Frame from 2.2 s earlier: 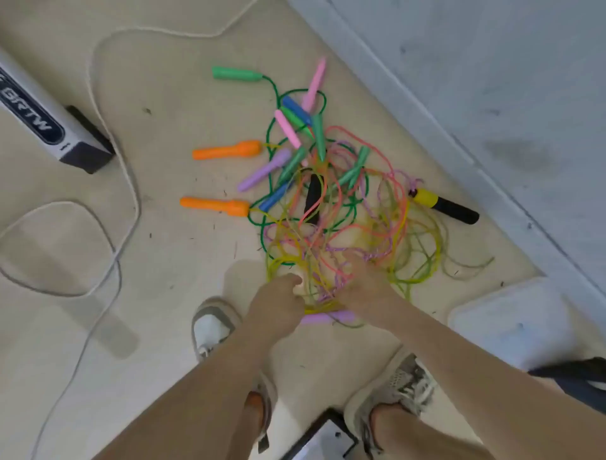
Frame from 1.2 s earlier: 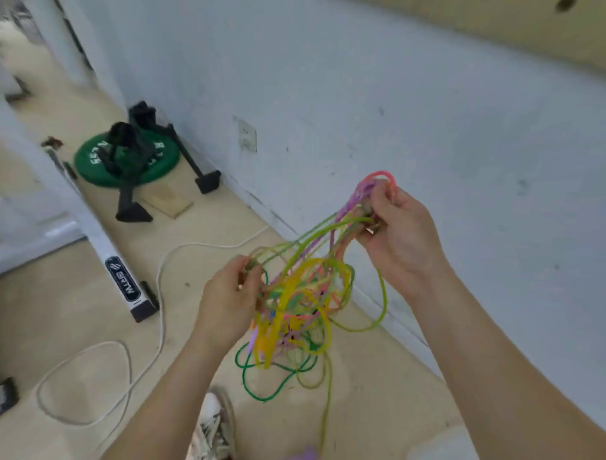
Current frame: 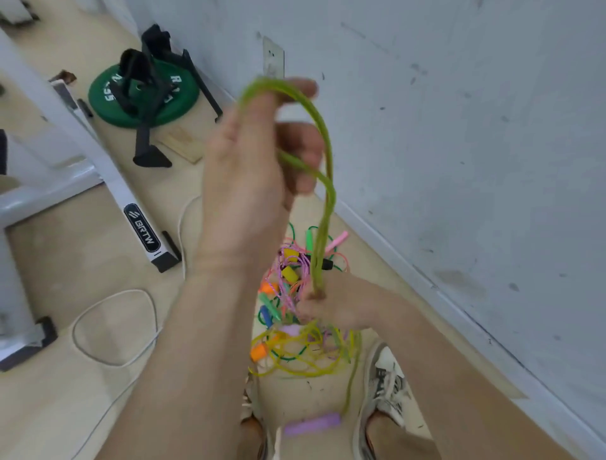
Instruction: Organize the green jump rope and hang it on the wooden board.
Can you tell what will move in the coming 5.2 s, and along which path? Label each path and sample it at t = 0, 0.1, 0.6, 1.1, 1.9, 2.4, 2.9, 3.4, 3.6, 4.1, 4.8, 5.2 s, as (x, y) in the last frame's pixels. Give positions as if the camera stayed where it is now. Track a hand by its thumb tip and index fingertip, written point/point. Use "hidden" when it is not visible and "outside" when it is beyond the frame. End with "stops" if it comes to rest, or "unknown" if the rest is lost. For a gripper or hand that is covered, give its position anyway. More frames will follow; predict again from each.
green jump rope with purple handles: (324, 218) (315, 217) (338, 226) (245, 237) hidden hidden hidden hidden hidden hidden hidden hidden
tangled bunch of multicolored jump ropes: (295, 299) (299, 335) stops
left hand: (273, 93)/(313, 94) (230, 76)/(256, 70) (336, 209)/(347, 228) (214, 160)/(231, 169) unknown
right hand: (295, 306)/(316, 316) (314, 270)/(332, 302) (395, 167)/(353, 194) (353, 250)/(368, 280) unknown

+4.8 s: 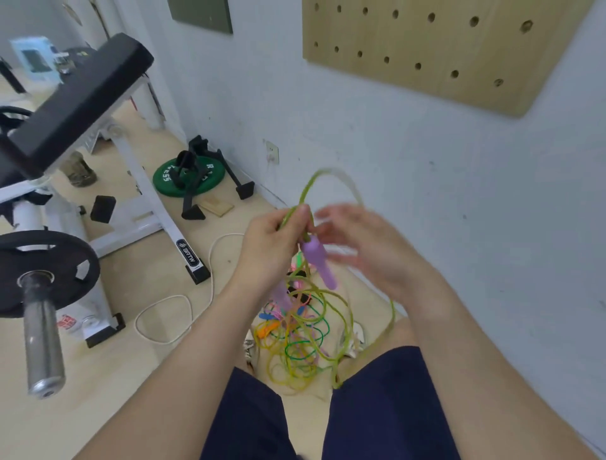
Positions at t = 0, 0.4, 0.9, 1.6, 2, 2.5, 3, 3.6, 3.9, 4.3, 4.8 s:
green jump rope with purple handles: (312, 251) (316, 252) (325, 281) (317, 270) (314, 269) (302, 257) (287, 221) (294, 215) (311, 217) (316, 247) (295, 250)
left hand: (305, 206)/(311, 232) (292, 196)/(314, 210) (295, 213)/(309, 228) (307, 273)/(311, 266) (313, 253)/(307, 254) (297, 210)/(312, 220) (289, 198)/(292, 199) (275, 197)/(288, 211) (298, 225)/(299, 228) (314, 236)/(313, 232) (298, 236)/(299, 239)
right hand: (328, 211)/(318, 217) (315, 251)/(302, 259) (317, 258)/(306, 261) (319, 260)/(314, 256) (313, 266)/(298, 262) (287, 276)/(297, 297) (284, 232)/(287, 243) (288, 222)/(287, 227) (301, 229)/(309, 231) (323, 261)/(328, 262) (298, 266)/(312, 258)

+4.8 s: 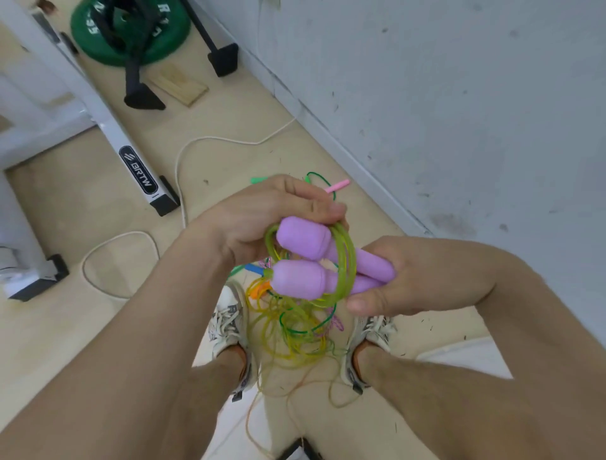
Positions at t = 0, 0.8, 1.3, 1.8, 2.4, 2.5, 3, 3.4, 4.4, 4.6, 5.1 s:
green jump rope with purple handles: (331, 264) (354, 166) (364, 184) (369, 181) (331, 287) (331, 292) (336, 267) (336, 186) (348, 237) (321, 251) (334, 224)
left hand: (341, 224)/(343, 232) (351, 182)/(334, 132) (342, 195)/(342, 142) (341, 213)/(330, 212) (358, 269)/(355, 249) (360, 267)/(353, 258) (338, 255)/(348, 251) (335, 213)/(335, 222) (364, 234)/(343, 236) (345, 229)/(309, 229) (317, 232)/(304, 220)
right hand: (339, 312)/(381, 302) (349, 179)/(352, 222) (358, 194)/(339, 223) (349, 199)/(355, 226) (324, 308)/(362, 301) (323, 324)/(361, 319) (339, 316)/(361, 311) (335, 214)/(348, 239) (322, 258)/(357, 256) (293, 265)/(357, 276) (349, 183)/(342, 282)

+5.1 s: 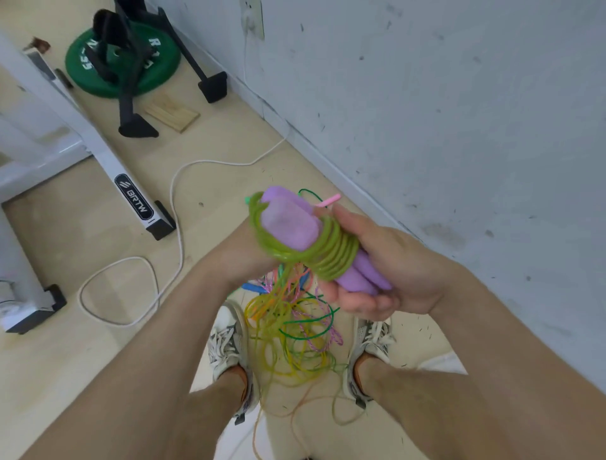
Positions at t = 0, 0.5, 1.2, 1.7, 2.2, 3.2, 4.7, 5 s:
green jump rope with purple handles: (320, 245) (326, 215) (337, 205) (318, 205) (320, 197) (322, 296) (328, 196) (315, 188)
left hand: (306, 251)/(294, 241) (319, 225)/(316, 244) (351, 232)/(327, 254) (341, 220)/(327, 267) (339, 214)/(323, 248) (349, 275)/(343, 256) (350, 216)/(366, 254) (330, 222)/(324, 253)
right hand: (329, 209)/(330, 300) (346, 179)/(331, 254) (371, 175)/(353, 244) (340, 209)/(344, 238) (341, 182)/(345, 249) (337, 241)/(352, 271) (384, 172)/(376, 203) (329, 207)/(343, 216)

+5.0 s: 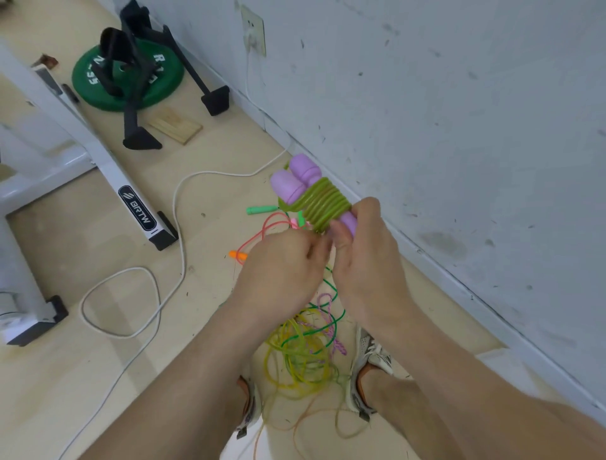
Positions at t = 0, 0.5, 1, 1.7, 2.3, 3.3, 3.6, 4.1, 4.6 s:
green jump rope with purple handles: (318, 201) (311, 269) (308, 278) (329, 239) (326, 227) (322, 290) (327, 252) (342, 236) (350, 232)
left hand: (333, 234)/(328, 264) (328, 248)/(332, 233) (325, 222)/(327, 246) (315, 203)/(303, 222) (301, 208)/(309, 229) (306, 256)/(314, 244) (324, 224)/(305, 224) (302, 216)/(321, 206) (306, 205)/(324, 168)
right hand: (332, 220)/(346, 228) (333, 253)/(336, 257) (334, 267)/(329, 268) (300, 251)/(309, 234) (305, 252)/(315, 224) (298, 307)/(318, 297) (307, 256)/(332, 254) (326, 226)/(326, 238) (352, 201)/(321, 219)

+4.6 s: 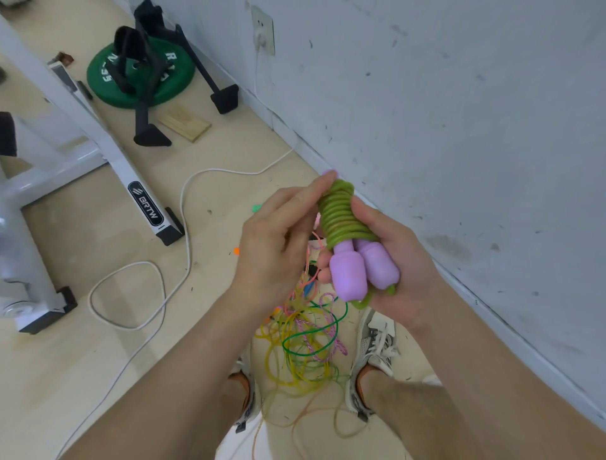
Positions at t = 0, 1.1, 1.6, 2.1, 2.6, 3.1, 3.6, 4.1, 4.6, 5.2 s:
green jump rope with purple handles: (348, 232) (310, 227) (345, 213) (327, 282) (312, 300) (343, 227) (335, 229) (337, 232) (331, 254) (337, 268)
left hand: (306, 204)/(324, 169) (339, 234)/(341, 261) (327, 239)/(317, 241) (321, 274)/(319, 239) (327, 280)/(297, 290) (319, 224)/(318, 217) (340, 245)/(317, 236) (308, 254)/(306, 250) (324, 256)/(323, 263) (312, 279)/(300, 280)
right hand: (351, 202)/(319, 219) (324, 200)/(308, 245) (376, 192)/(374, 222) (325, 251)/(330, 272) (295, 297)/(307, 296) (341, 207)/(332, 224) (343, 207)/(323, 211) (313, 237)/(332, 227) (309, 280)/(326, 251) (323, 290)/(346, 262)

